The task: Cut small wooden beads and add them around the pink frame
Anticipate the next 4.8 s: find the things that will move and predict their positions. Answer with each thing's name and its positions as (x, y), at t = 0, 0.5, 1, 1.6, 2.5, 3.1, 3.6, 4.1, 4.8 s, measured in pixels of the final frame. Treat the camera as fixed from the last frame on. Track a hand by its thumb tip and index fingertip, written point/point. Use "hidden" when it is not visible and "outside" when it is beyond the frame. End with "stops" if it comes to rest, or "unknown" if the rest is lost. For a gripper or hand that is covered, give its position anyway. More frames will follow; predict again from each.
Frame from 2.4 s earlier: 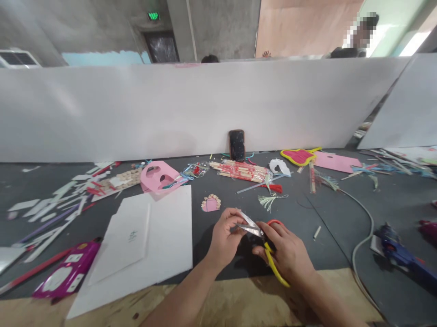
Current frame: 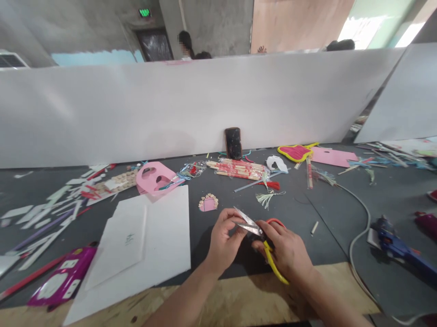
right hand: (255, 241)/(256, 224) (250, 250)/(254, 224) (256, 241)/(256, 226) (251, 249)/(255, 225) (250, 248)/(255, 226) (256, 241)/(257, 227) (252, 249)/(254, 225) (255, 242)/(255, 226) (251, 246)/(254, 223)

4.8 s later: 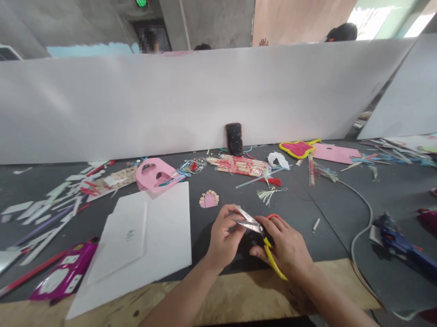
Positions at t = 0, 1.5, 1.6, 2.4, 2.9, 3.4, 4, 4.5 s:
right hand: (252, 242)/(255, 220) (255, 240)/(256, 222) (256, 240)/(256, 222) (252, 245)/(256, 223) (252, 247)/(255, 220) (257, 240)/(257, 223) (250, 252)/(256, 220) (255, 238)/(257, 224)

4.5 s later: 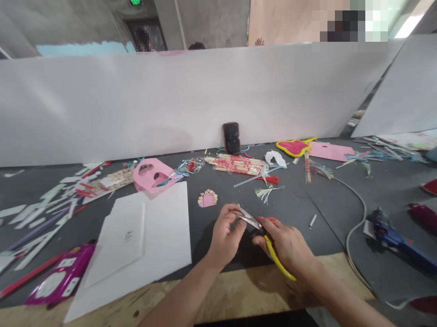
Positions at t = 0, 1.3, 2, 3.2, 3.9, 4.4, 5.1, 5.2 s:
scissors with red and yellow handles: (264, 232) (263, 232) (264, 231) (265, 234) (264, 236) (265, 235) (286, 202) (285, 201)
left hand: (243, 218)/(247, 223) (243, 215)/(246, 226) (244, 218)/(248, 224) (238, 214)/(240, 220) (238, 214)/(242, 221) (239, 215)/(242, 222) (239, 214)/(239, 215) (240, 215)/(239, 215)
right hand: (254, 235)/(256, 221) (255, 233)/(261, 231) (254, 235)/(260, 228) (248, 219)/(256, 243) (244, 218)/(253, 242) (244, 219)/(256, 244) (286, 208)/(285, 195) (284, 205)/(284, 193)

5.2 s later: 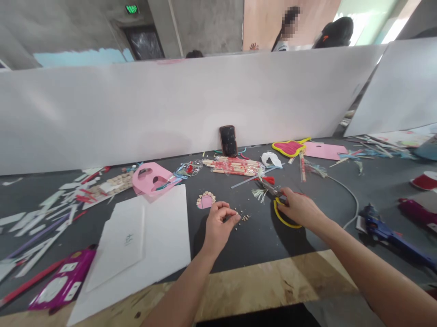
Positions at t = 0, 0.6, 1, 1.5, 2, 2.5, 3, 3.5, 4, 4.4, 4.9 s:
left hand: (236, 215)/(236, 215) (236, 216)/(238, 218) (237, 217)/(238, 218) (234, 217)/(236, 218) (232, 218)/(235, 220) (236, 219)/(237, 223) (243, 222)/(239, 233) (238, 215)/(241, 213) (241, 214)/(241, 216) (235, 212)/(235, 213) (235, 209)/(235, 212)
right hand: (280, 204)/(280, 193) (262, 197)/(253, 193) (252, 202)/(244, 203) (270, 183)/(271, 198) (240, 217)/(239, 219) (244, 214)/(244, 221) (251, 201)/(253, 209) (248, 205)/(244, 207) (244, 213)/(236, 212) (262, 202)/(257, 193) (280, 202)/(283, 196)

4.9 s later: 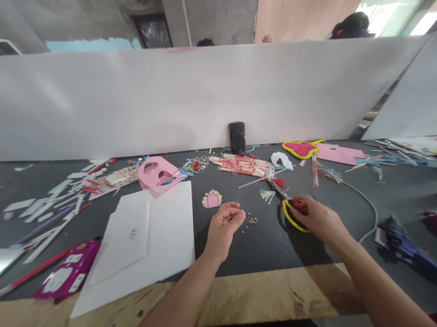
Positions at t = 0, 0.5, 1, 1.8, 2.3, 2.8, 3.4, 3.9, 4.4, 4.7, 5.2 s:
scissors with red and yellow handles: (291, 203) (326, 203) (273, 236) (271, 242) (271, 243) (270, 241) (271, 242) stops
left hand: (245, 213)/(245, 216) (243, 211)/(247, 214) (244, 212)/(247, 218) (246, 216)/(249, 224) (248, 216)/(250, 225) (247, 216)/(248, 221) (251, 219)/(252, 225) stops
right hand: (291, 207)/(294, 201) (332, 205)/(314, 201) (271, 268)/(271, 229) (275, 255)/(263, 231) (272, 252)/(264, 227) (269, 252)/(263, 231) (267, 262)/(266, 231) (268, 251)/(263, 229) (269, 257)/(267, 231) (268, 258)/(266, 231) (267, 250)/(266, 234)

